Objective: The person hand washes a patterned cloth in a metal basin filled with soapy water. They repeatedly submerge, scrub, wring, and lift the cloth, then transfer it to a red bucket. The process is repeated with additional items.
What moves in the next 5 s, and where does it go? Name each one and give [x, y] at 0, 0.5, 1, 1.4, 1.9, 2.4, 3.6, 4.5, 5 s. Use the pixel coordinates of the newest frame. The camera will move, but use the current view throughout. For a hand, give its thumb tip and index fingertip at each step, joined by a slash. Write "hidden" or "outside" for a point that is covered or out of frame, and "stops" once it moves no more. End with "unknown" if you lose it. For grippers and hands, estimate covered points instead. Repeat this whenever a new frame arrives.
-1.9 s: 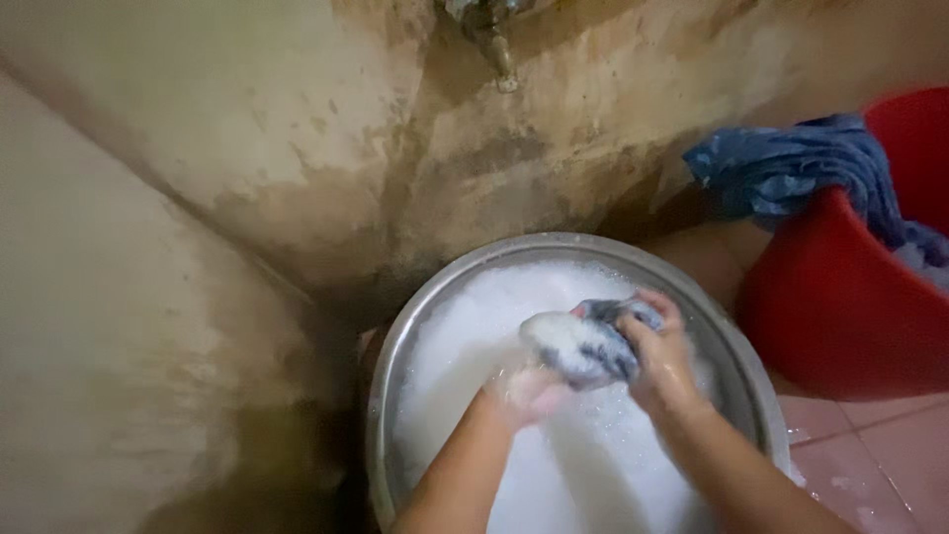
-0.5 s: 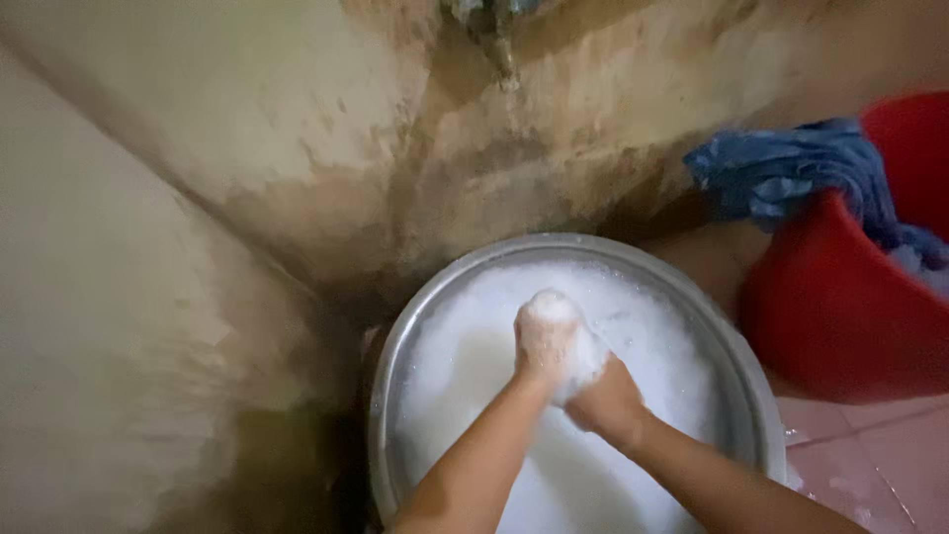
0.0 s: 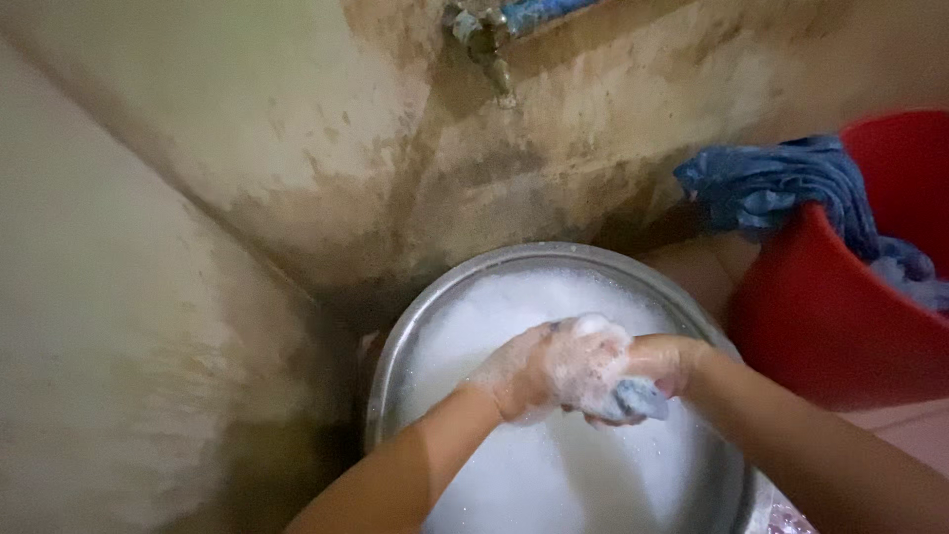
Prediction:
blue floral cloth: [614, 380] [572, 324] [572, 354] [592, 303] [582, 284] [621, 252] [699, 164] [734, 209] [679, 254]
left hand: [579, 395]/[619, 354] [553, 334]/[557, 330] [566, 362]/[561, 353] [569, 332]/[550, 299] [519, 260]/[516, 257] [573, 100]/[555, 90] [648, 274]/[607, 184] [612, 274]/[592, 244] [595, 227]/[593, 172]
right hand: [587, 382]/[572, 392] [546, 359]/[551, 318] [584, 340]/[577, 310] [605, 344]/[609, 285] [631, 294]/[615, 280] [687, 231]/[652, 195] [820, 69]/[804, 12] [852, 111]/outside [819, 134]/[820, 112]

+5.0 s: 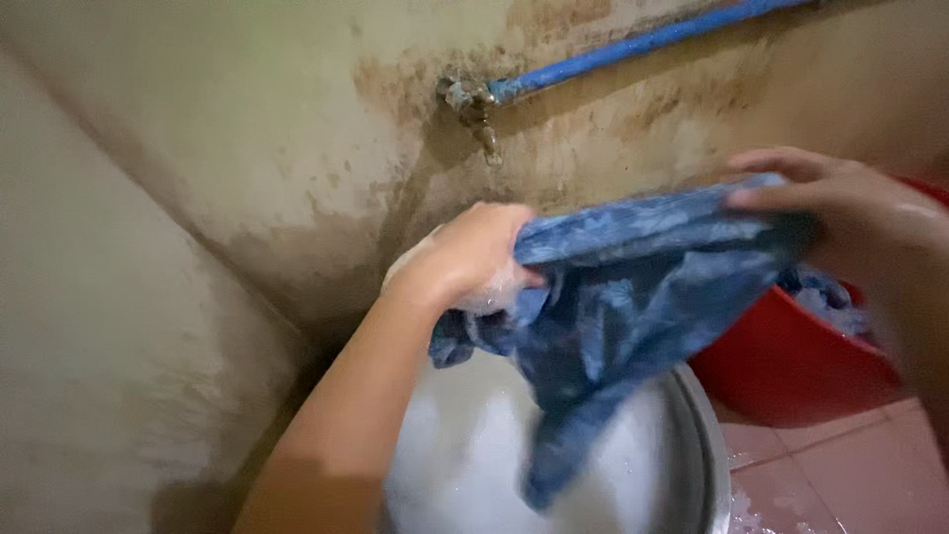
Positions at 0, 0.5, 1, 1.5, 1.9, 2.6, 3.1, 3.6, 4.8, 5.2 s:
blue floral cloth: [630, 297] [637, 251] [746, 192] [855, 202] [787, 287] [670, 269] stops
blue and yellow striped cloth: hidden hidden hidden hidden hidden hidden hidden [563, 406] [546, 331] [508, 317]
left hand: [543, 278]/[542, 230] [664, 208]/[623, 117] [724, 250]/[706, 224] [787, 165]/[819, 141] [761, 275]/[779, 223] [575, 332]/[571, 316] [508, 478]/[484, 446] [559, 426]/[562, 394] [523, 282]/[520, 279] [440, 243]/[443, 235]
right hand: [725, 203]/[729, 183] [648, 203]/[645, 148] [843, 161]/[829, 130] outside [878, 317]/[874, 269] [705, 328]/[697, 316] [566, 479]/[573, 453] [568, 384]/[571, 386] [589, 319]/[583, 315] [539, 258]/[536, 250]

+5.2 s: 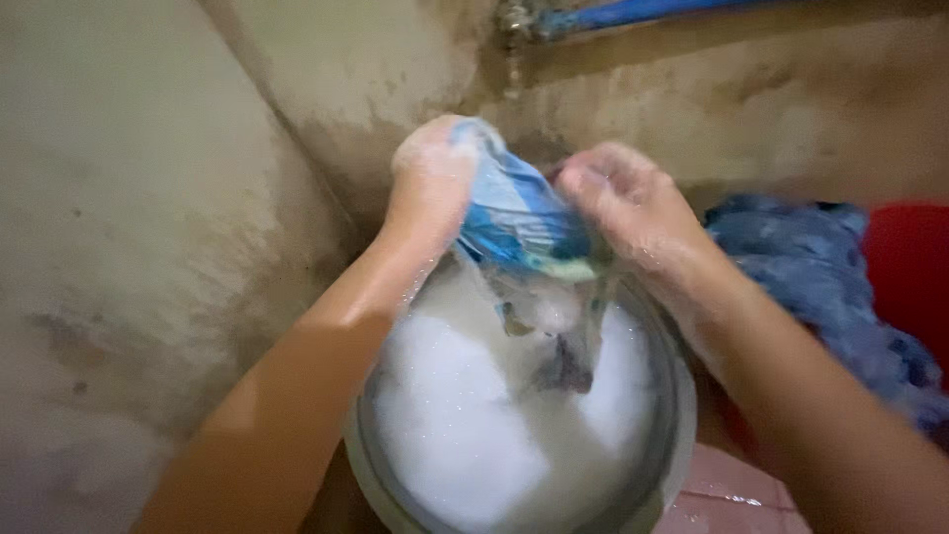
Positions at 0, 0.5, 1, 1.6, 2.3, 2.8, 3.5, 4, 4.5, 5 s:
blue and yellow striped cloth: [526, 237] [565, 221] [540, 220] [536, 390] [515, 333] [525, 418] [532, 357] [524, 354] [537, 365] [551, 310]
left hand: [482, 146]/[488, 142] [477, 263]/[467, 252] [376, 148]/[388, 152] [501, 426]/[496, 422] [524, 339]/[536, 339] [515, 426]/[507, 421] [553, 348]/[551, 328] [501, 362]/[495, 360] [525, 389]/[522, 360] [495, 282]/[504, 270]
right hand: [573, 184]/[574, 179] [617, 118]/[636, 71] [675, 199]/[675, 171] [597, 428]/[598, 420] [514, 344]/[514, 343] [524, 397]/[531, 401] [533, 339]/[530, 328] [563, 357]/[582, 352] [563, 378]/[567, 378] [608, 326]/[615, 313]

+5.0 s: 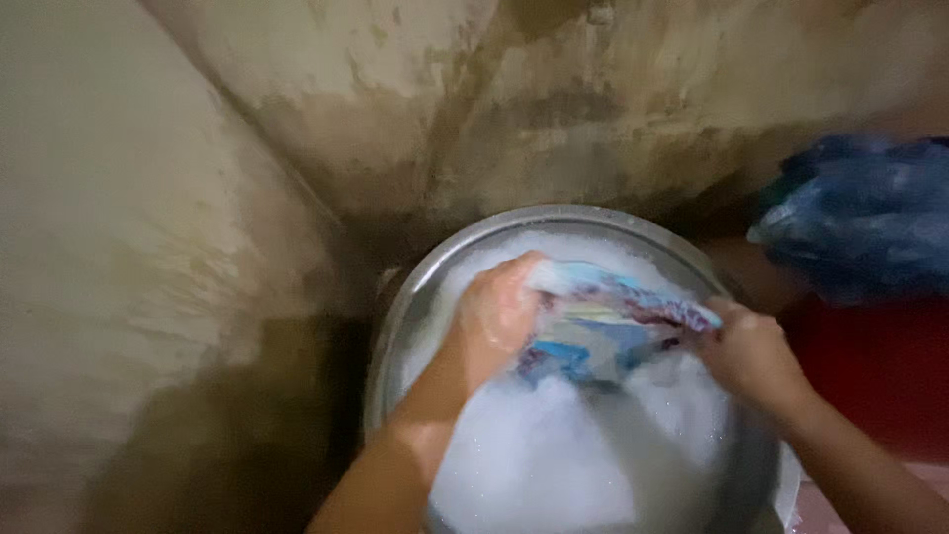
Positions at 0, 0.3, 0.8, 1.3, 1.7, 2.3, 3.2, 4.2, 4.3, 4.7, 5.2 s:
blue and yellow striped cloth: [608, 319] [616, 320] [574, 412] [636, 355] [589, 379] [580, 416] [580, 411] [556, 371] [578, 405] [576, 423] [568, 346]
left hand: [534, 292]/[544, 275] [583, 312]/[582, 262] [531, 435]/[525, 425] [538, 354]/[544, 356] [567, 328]/[594, 331] [518, 414]/[503, 416] [552, 374]/[565, 393] [566, 375]/[571, 372] [565, 383]/[567, 378] [549, 449]/[543, 427] [572, 350]/[584, 343]
right hand: [682, 330]/[686, 309] [640, 289]/[627, 289] [645, 427]/[641, 404] [637, 359]/[629, 353] [552, 327]/[566, 345] [623, 398]/[640, 397] [599, 381]/[600, 374] [562, 392]/[577, 395] [592, 386]/[603, 378] [598, 435]/[595, 411] [566, 368]/[555, 355]

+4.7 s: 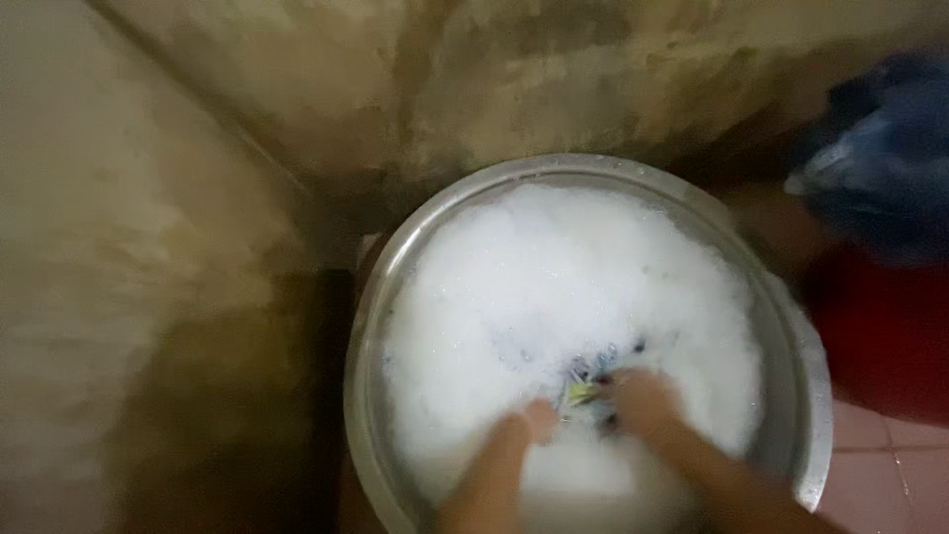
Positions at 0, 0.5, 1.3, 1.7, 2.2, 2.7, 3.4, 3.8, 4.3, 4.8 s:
blue and yellow striped cloth: [584, 392] [577, 316] [581, 383] [623, 334] [593, 345] [580, 362] [569, 333] [593, 372] [593, 377] [589, 368]
left hand: [556, 420]/[549, 396] [581, 319]/[594, 310] [572, 414]/[556, 400] [543, 351]/[528, 346] [571, 334]/[590, 339] [553, 404]/[543, 366] [570, 323]/[591, 327] [534, 327]/[534, 346] [516, 388]/[506, 372] [581, 345]/[596, 336]
right hand: [608, 405]/[605, 379] [575, 343]/[563, 328] [615, 401]/[612, 361] [668, 306]/[645, 291] [561, 346]/[560, 347] [584, 424]/[584, 378] [566, 338]/[570, 328] [611, 334]/[639, 335] [643, 367]/[648, 353] [575, 322]/[575, 311]

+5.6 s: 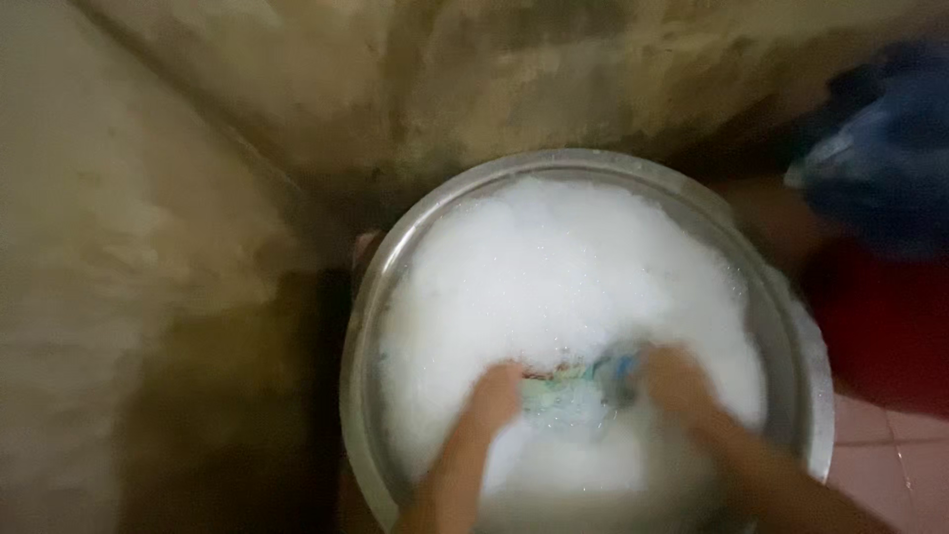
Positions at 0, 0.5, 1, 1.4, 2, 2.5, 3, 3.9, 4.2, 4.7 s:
blue and yellow striped cloth: [578, 390] [586, 331] [562, 380] [574, 381] [566, 349] [578, 374] [575, 337] [570, 398] [596, 329] [554, 364]
left hand: [522, 381]/[528, 369] [583, 329]/[602, 334] [510, 358]/[494, 347] [518, 378]/[507, 364] [576, 340]/[586, 340] [561, 394]/[557, 378] [544, 310]/[558, 309] [547, 377]/[530, 360] [503, 313]/[508, 327] [563, 339]/[572, 344]
right hand: [611, 376]/[607, 372] [573, 326]/[583, 341] [624, 371]/[645, 323] [646, 362]/[656, 344] [560, 346]/[567, 354] [599, 412]/[590, 364] [588, 326]/[589, 310] [595, 393]/[615, 383] [651, 312]/[642, 319] [557, 342]/[572, 329]

